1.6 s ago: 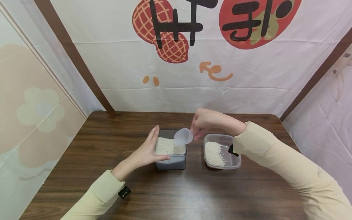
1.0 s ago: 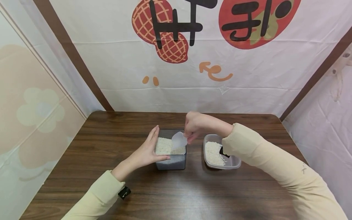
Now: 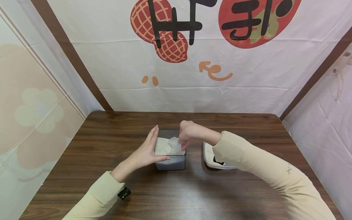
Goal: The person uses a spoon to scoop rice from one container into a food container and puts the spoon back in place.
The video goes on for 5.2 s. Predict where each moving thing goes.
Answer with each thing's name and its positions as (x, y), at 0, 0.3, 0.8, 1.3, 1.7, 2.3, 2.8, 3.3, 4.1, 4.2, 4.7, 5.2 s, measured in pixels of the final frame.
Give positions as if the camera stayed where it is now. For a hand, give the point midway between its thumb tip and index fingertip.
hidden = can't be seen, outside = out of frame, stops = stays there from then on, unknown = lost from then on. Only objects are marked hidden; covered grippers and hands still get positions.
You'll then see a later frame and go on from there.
translucent plastic scoop: (175, 145) (173, 145) (170, 146) (170, 146) (170, 146) (168, 144) (169, 140) (171, 138) (173, 138) (174, 138) (175, 136) (178, 135)
right hand: (176, 140) (175, 142) (169, 143) (169, 143) (166, 144) (167, 141) (171, 137) (174, 136) (179, 138) (180, 137) (183, 136) (186, 135)

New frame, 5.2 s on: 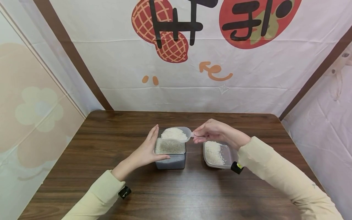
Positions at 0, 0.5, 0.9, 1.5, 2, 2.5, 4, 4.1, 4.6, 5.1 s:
translucent plastic scoop: (179, 134) (183, 134) (189, 132) (197, 131) (204, 131) (213, 131) (235, 139) (237, 139) (241, 143) (242, 145)
right hand: (186, 135) (191, 135) (196, 133) (204, 134) (212, 135) (221, 136) (244, 144) (244, 145) (249, 148) (249, 149)

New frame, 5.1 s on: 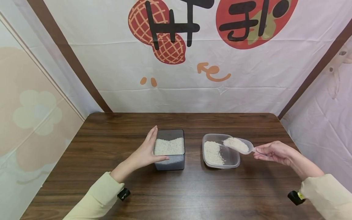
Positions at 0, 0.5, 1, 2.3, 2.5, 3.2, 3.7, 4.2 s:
translucent plastic scoop: (241, 145) (240, 146) (241, 145) (227, 135) (223, 133) (210, 130) (200, 132) (195, 136)
right hand: (248, 150) (247, 150) (246, 148) (233, 136) (230, 134) (217, 130) (207, 131) (200, 135)

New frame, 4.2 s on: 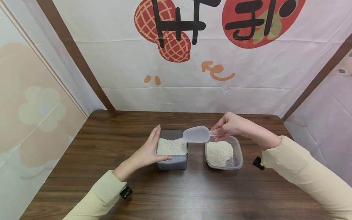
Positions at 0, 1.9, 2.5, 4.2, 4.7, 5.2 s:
translucent plastic scoop: (199, 134) (184, 139) (181, 144) hidden (175, 149) (174, 148)
right hand: (205, 134) (186, 126) (179, 134) unknown

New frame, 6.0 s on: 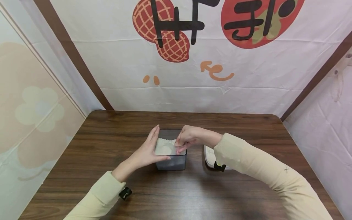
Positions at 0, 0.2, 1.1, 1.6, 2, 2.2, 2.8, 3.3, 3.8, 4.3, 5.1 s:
translucent plastic scoop: (172, 147) (171, 147) (174, 145) (175, 145) (175, 143) (176, 142) (179, 139) (183, 138) (190, 137) (196, 138) (211, 139)
right hand: (168, 146) (168, 146) (176, 142) (179, 143) (181, 142) (182, 141) (187, 138) (191, 137) (198, 138) (205, 139) (218, 142)

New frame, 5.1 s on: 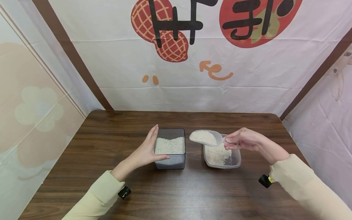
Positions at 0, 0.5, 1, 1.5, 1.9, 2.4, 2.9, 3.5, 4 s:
translucent plastic scoop: (209, 138) (217, 140) (226, 142) (234, 146) (238, 150) (244, 154) (245, 157) (247, 158) (249, 157)
right hand: (217, 142) (226, 143) (235, 146) (242, 150) (246, 154) (253, 157) stops

